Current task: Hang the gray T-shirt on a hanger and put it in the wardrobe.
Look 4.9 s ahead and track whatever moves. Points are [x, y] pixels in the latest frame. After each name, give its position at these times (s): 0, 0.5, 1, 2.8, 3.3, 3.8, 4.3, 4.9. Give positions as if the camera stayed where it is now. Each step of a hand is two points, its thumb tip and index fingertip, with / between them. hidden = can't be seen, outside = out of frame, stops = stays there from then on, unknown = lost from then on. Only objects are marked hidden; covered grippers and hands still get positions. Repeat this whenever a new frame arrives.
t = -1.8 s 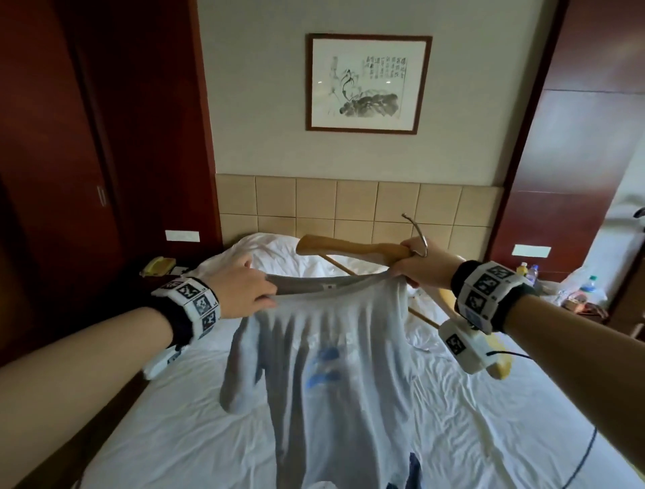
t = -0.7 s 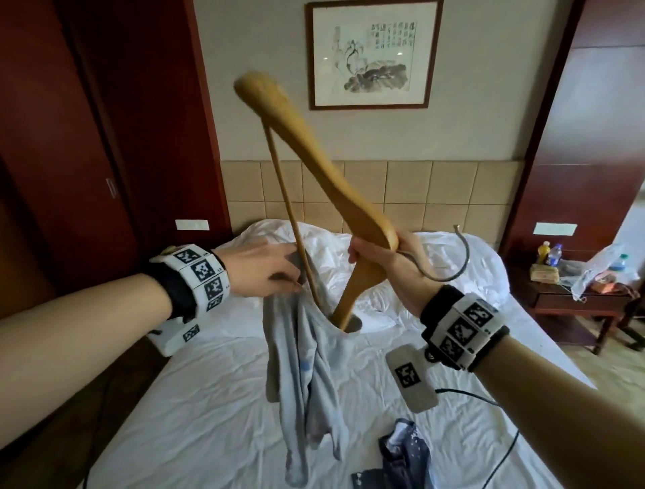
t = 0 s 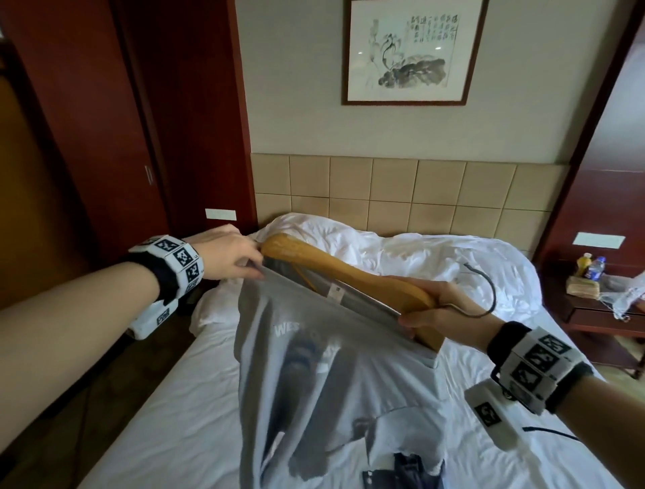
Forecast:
gray T-shirt: [333, 368] [334, 375] [374, 387] [323, 361] [343, 388] [358, 383] [344, 386] [271, 380]
wooden hanger: [395, 294] [386, 304] [393, 264] [319, 214] [355, 238] [379, 232] [367, 229] [280, 222]
left hand: [269, 276]/[253, 275] [274, 273]/[256, 269] [335, 292]/[324, 291] [308, 249]/[297, 242] [346, 270]/[339, 248] [258, 329]/[258, 302] [224, 382]/[210, 366] [259, 265]/[250, 236]
right hand: [403, 321]/[381, 283] [397, 318]/[362, 288] [384, 277]/[383, 269] [455, 363]/[460, 312] [356, 261]/[363, 241] [378, 259]/[379, 240] [370, 257]/[371, 237] [284, 246]/[285, 224]

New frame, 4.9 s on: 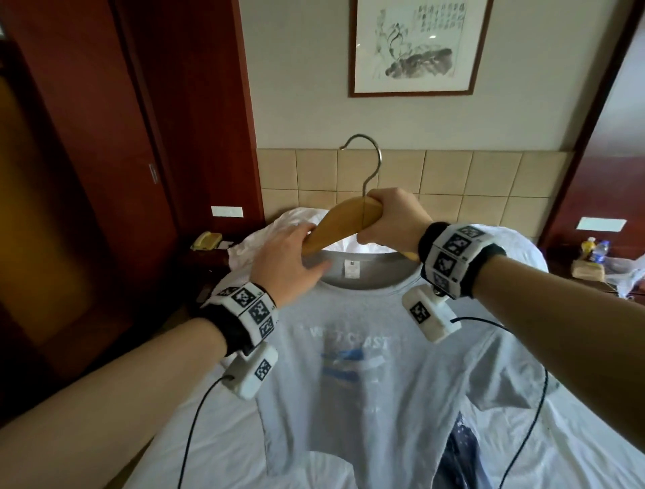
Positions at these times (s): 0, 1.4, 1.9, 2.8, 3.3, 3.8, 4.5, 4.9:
gray T-shirt: [358, 368] outside hidden hidden hidden hidden hidden hidden
wooden hanger: [353, 216] outside hidden hidden hidden hidden hidden hidden
left hand: [333, 259]/[319, 231] outside unknown
right hand: [359, 239]/[359, 218] outside unknown

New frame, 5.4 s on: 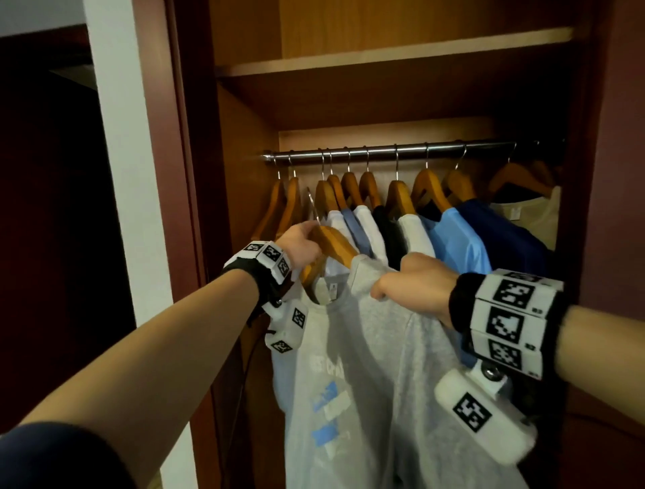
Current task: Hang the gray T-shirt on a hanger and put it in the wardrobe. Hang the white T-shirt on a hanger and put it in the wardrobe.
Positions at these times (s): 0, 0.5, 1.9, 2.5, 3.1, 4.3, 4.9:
gray T-shirt: [363, 388] [325, 297] [300, 310] [300, 310] hidden hidden hidden
wooden hanger: [328, 242] [315, 176] [313, 193] [313, 193] hidden hidden hidden
wooden hanger: [292, 200] [292, 200] [304, 200] [412, 254] hidden hidden hidden
left hand: [318, 255]/[320, 222] [294, 228]/[288, 209] [294, 237]/[294, 224] [394, 268]/[378, 260] unknown
right hand: [374, 289]/[389, 280] [321, 191]/[348, 195] [283, 212]/[297, 223] [458, 340]/[487, 354] unknown

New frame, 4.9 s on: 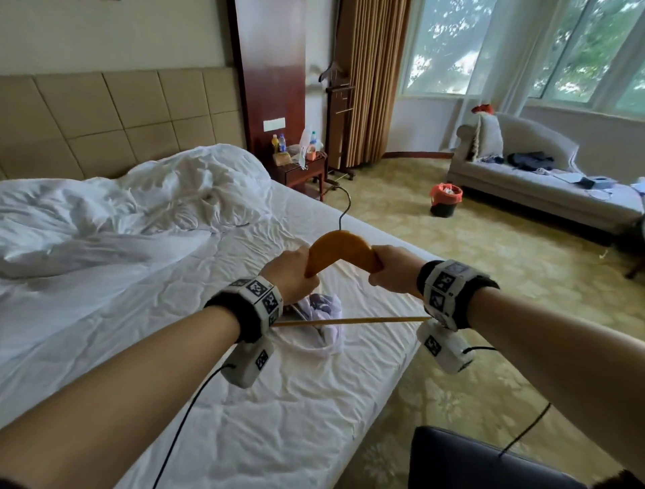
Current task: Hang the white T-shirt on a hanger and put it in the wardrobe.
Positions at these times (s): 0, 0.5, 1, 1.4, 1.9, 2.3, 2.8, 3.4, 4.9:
white T-shirt with dark gradient hem: [312, 321] [312, 321] [303, 305] [299, 317] [304, 282] [292, 264] [263, 241] [241, 224] [225, 231]
wooden hanger: [341, 248] [348, 246] [346, 280] [348, 292] [329, 280] [300, 235] [247, 160] [222, 128] [226, 140]
left hand: [315, 274]/[311, 265] [334, 253]/[338, 243] [329, 312]/[331, 311] [336, 335]/[329, 330] [312, 278]/[319, 277] [276, 229]/[277, 232] [274, 207]/[258, 215] [222, 141]/[225, 146] [199, 157]/[195, 166]
right hand: [369, 276]/[368, 268] [334, 233]/[343, 250] [344, 275]/[347, 287] [341, 288]/[344, 299] [328, 289]/[329, 282] [299, 241]/[299, 241] [249, 173]/[246, 176] [214, 145]/[219, 144] [228, 157]/[235, 151]

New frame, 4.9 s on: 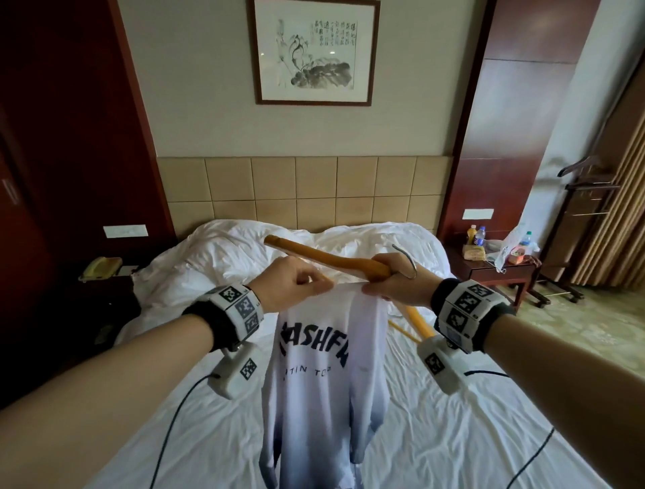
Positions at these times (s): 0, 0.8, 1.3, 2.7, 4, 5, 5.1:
white T-shirt with dark gradient hem: [324, 378] [320, 360] [270, 385] [280, 388] [292, 394] [335, 403] [336, 398]
wooden hanger: [371, 269] [387, 276] [377, 262] [365, 295] [348, 327] [341, 268] [337, 257]
left hand: [331, 283]/[321, 293] [281, 298]/[275, 301] [290, 298]/[275, 300] [261, 312]/[234, 312] [225, 312]/[202, 317] [328, 286]/[316, 276] [330, 271]/[315, 268]
right hand: [365, 289]/[377, 285] [380, 294]/[389, 294] [360, 275]/[362, 272] [349, 308]/[351, 310] [345, 313]/[337, 341] [318, 237]/[333, 277] [327, 245]/[336, 265]

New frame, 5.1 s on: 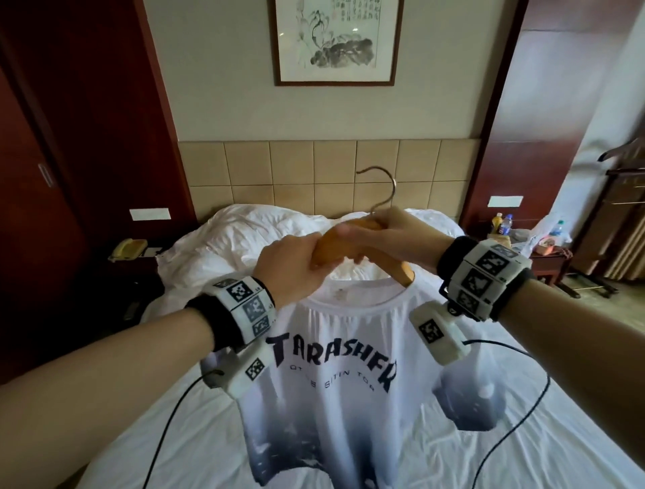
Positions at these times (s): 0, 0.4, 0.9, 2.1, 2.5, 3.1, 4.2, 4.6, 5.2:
white T-shirt with dark gradient hem: [343, 383] [326, 347] [300, 331] [331, 362] [316, 356] outside hidden hidden hidden
wooden hanger: [348, 242] [326, 199] [291, 191] [342, 222] [288, 215] outside hidden hidden hidden
left hand: [340, 256]/[326, 253] [311, 219]/[281, 239] [285, 214]/[255, 233] [244, 322]/[245, 264] [274, 230]/[272, 208] outside unknown
right hand: [336, 229]/[347, 250] [387, 275]/[404, 271] [427, 341]/[438, 320] [352, 249]/[355, 241] [303, 241]/[304, 232] [5, 372]/[48, 350] unknown

